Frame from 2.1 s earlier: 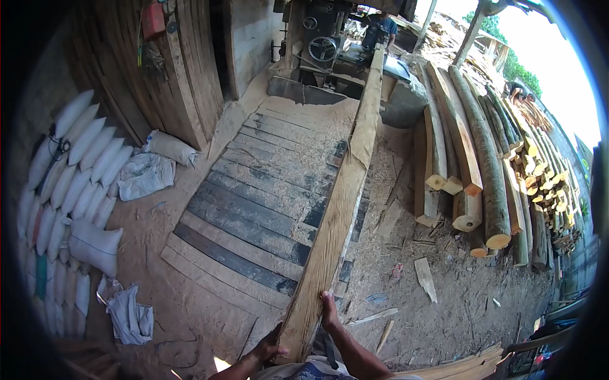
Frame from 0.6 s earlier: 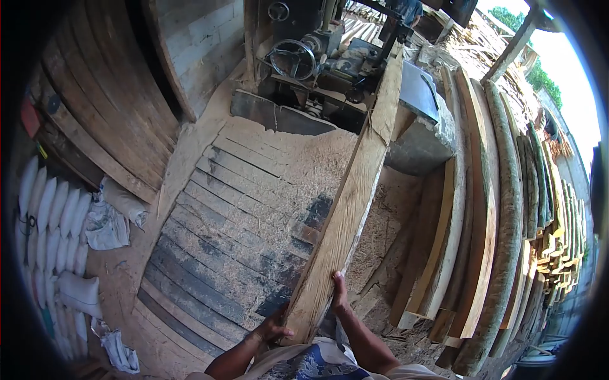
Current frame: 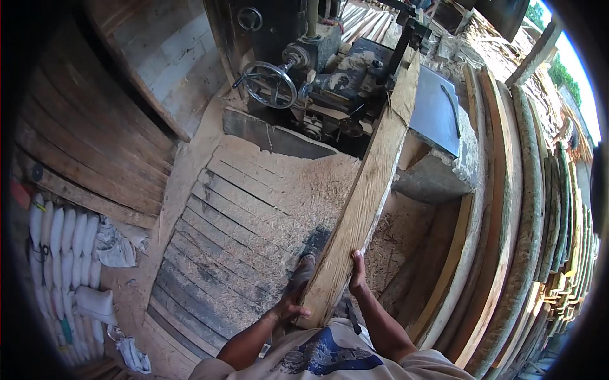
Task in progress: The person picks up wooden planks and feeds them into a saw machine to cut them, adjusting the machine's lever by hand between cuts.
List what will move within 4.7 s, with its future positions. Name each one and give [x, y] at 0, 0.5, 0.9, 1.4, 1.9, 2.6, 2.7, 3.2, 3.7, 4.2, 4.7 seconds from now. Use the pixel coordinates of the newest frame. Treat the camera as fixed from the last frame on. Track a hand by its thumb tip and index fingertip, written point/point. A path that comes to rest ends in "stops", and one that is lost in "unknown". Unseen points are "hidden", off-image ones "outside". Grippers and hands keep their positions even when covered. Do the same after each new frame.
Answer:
long wooden plank: [372, 185] [406, 80] [411, 51] [407, 66] [452, 63] [452, 63] [452, 63] [429, 118] [351, 314] outside outside
left hand: [309, 316]/[311, 281] [363, 196]/[363, 178] [381, 130]/[371, 132] [375, 137]/[367, 138] [365, 178]/[360, 175] [311, 282]/[308, 273] [294, 291]/[292, 283] [263, 349]/[259, 337] outside/[260, 378] outside outside
right hand: [358, 253]/[349, 247] [385, 199]/[372, 197] [409, 141]/[397, 143] [425, 112]/[422, 117] [411, 221]/[396, 223] [427, 232]/[418, 232] [424, 220]/[416, 221] [416, 207]/[422, 210] [300, 374]/[317, 352] outside outside

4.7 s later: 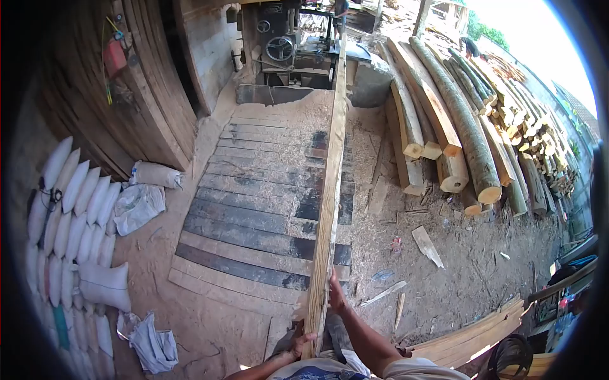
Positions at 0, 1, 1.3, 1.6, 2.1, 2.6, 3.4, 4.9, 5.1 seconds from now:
long wooden plank: [331, 185] outside [310, 376] [312, 338] [312, 255] [314, 152] [322, 66] [330, 30] [332, 26]
left hand: [310, 334]/[311, 324] outside outside outside outside/[303, 366] [317, 322]/[306, 296] [327, 156]/[321, 152] [332, 58]/[329, 63] [332, 54]/[330, 59]
right hand: [331, 279]/[328, 274] outside outside/[306, 379] [313, 365]/[311, 351] [317, 312]/[311, 304] [323, 234]/[319, 231] [329, 125]/[328, 129] [334, 54]/[331, 59] [336, 49]/[333, 54]

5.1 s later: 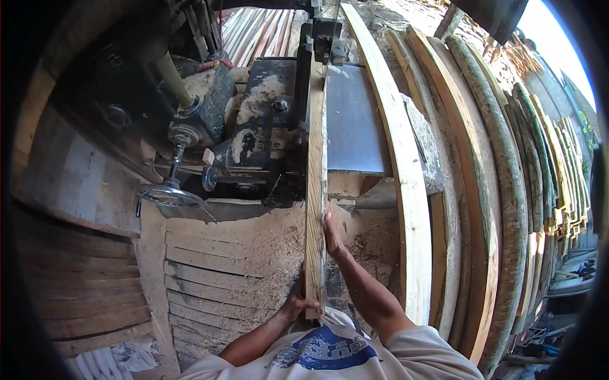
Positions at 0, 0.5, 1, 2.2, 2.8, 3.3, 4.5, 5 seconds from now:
long wooden plank: [316, 176] [311, 125] [316, 100] [362, 51] [357, 126] [374, 337] hidden hidden
left hand: [316, 306]/[311, 270] [310, 204]/[301, 197] [325, 241]/[315, 227] [312, 316]/[305, 308] [344, 222]/[318, 219] [358, 379]/[344, 373] outside unknown
right hand: [329, 214]/[318, 208] [341, 190]/[334, 190] [350, 145]/[344, 151] [367, 311]/[362, 314] [387, 343]/[382, 342] [370, 370]/[375, 357] outside unknown

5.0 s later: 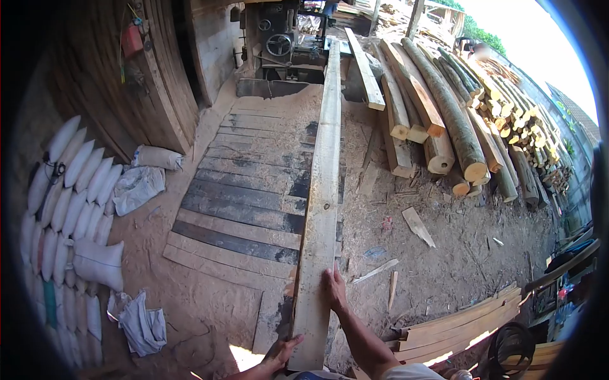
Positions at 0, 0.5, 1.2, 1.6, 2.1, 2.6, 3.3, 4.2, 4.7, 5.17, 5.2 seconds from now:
long wooden plank: [323, 199] [313, 257] [315, 206] [322, 172] [322, 131] [326, 95] [330, 63] [330, 44] [331, 36] stops
left hand: [301, 337]/[302, 339] outside/[290, 373] [296, 353]/[291, 350] [302, 321]/[299, 322] [304, 274]/[301, 280] [315, 198]/[313, 210] [324, 122]/[322, 132] [329, 69]/[329, 75] [330, 56]/[330, 62] [326, 51]/[323, 56] [324, 51]/[321, 56]
right hand: [329, 270]/[332, 262] [319, 321]/[321, 311] [319, 287]/[324, 277] [324, 255]/[329, 249] [326, 204]/[331, 202] [331, 152]/[335, 154] [335, 95]/[337, 99] [336, 60]/[335, 63] [336, 56]/[338, 58] [336, 49]/[338, 51] [336, 48]/[338, 50]

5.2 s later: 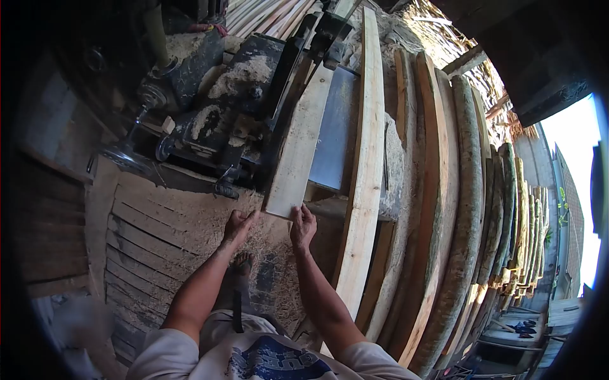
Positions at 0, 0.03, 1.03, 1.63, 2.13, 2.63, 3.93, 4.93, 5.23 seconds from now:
long wooden plank: [303, 138] [306, 131] [331, 78] [302, 235] [311, 209] [319, 185] [318, 204] [318, 204] [299, 271]
saw fence adjustment lever: [226, 184] [226, 184] [226, 184] [226, 184] [226, 184] [228, 182] [209, 179] [213, 185] [213, 185]
left hand: [256, 214]/[245, 220] [250, 216]/[241, 222] [250, 225]/[239, 236] [275, 364]/[269, 358] unknown
right hand: [296, 207]/[302, 202] [299, 198]/[303, 194] [266, 341]/[263, 341] outside/[293, 374] unknown

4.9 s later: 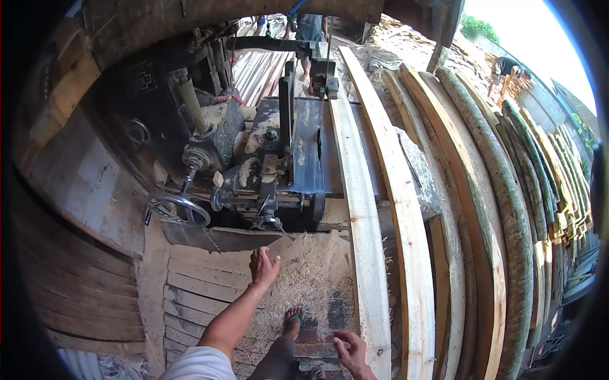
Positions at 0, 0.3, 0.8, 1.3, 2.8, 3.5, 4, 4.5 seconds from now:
long wooden plank: [364, 214] [367, 280] [360, 329] outside hidden hidden hidden outside
left hand: [279, 259]/[267, 249] outside outside unknown
right hand: [334, 340]/[337, 334] outside outside outside unknown

